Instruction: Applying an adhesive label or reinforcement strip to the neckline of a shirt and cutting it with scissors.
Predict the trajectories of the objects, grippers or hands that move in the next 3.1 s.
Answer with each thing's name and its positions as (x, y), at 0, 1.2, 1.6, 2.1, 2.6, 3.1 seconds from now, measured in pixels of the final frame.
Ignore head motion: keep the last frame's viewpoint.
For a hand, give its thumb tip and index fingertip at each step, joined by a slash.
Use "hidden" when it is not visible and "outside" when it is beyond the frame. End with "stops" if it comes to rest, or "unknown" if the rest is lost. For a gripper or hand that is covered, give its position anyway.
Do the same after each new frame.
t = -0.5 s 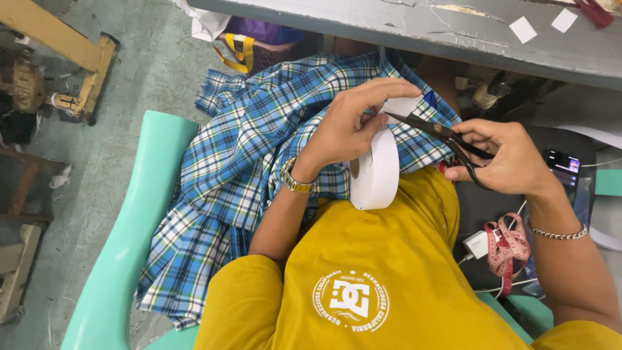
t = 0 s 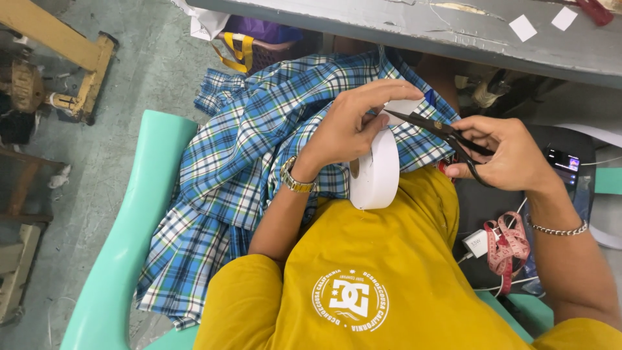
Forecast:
black scissors: (443, 130) (549, 35) (564, 39) (472, 144) (450, 138) (449, 135)
small white tape piece: (402, 106) (508, 38) (517, 31) stops
left hand: (385, 114)/(419, 97) (400, 121)/(414, 115) (395, 118)/(406, 114) (390, 120)/(410, 101) (393, 120)/(422, 105) (395, 121)/(424, 108)
right hand: (447, 175)/(445, 134) (503, 45)/(534, 47) (516, 48)/(556, 48) (466, 183)/(470, 143) (453, 181)/(447, 139) (452, 178)/(446, 135)

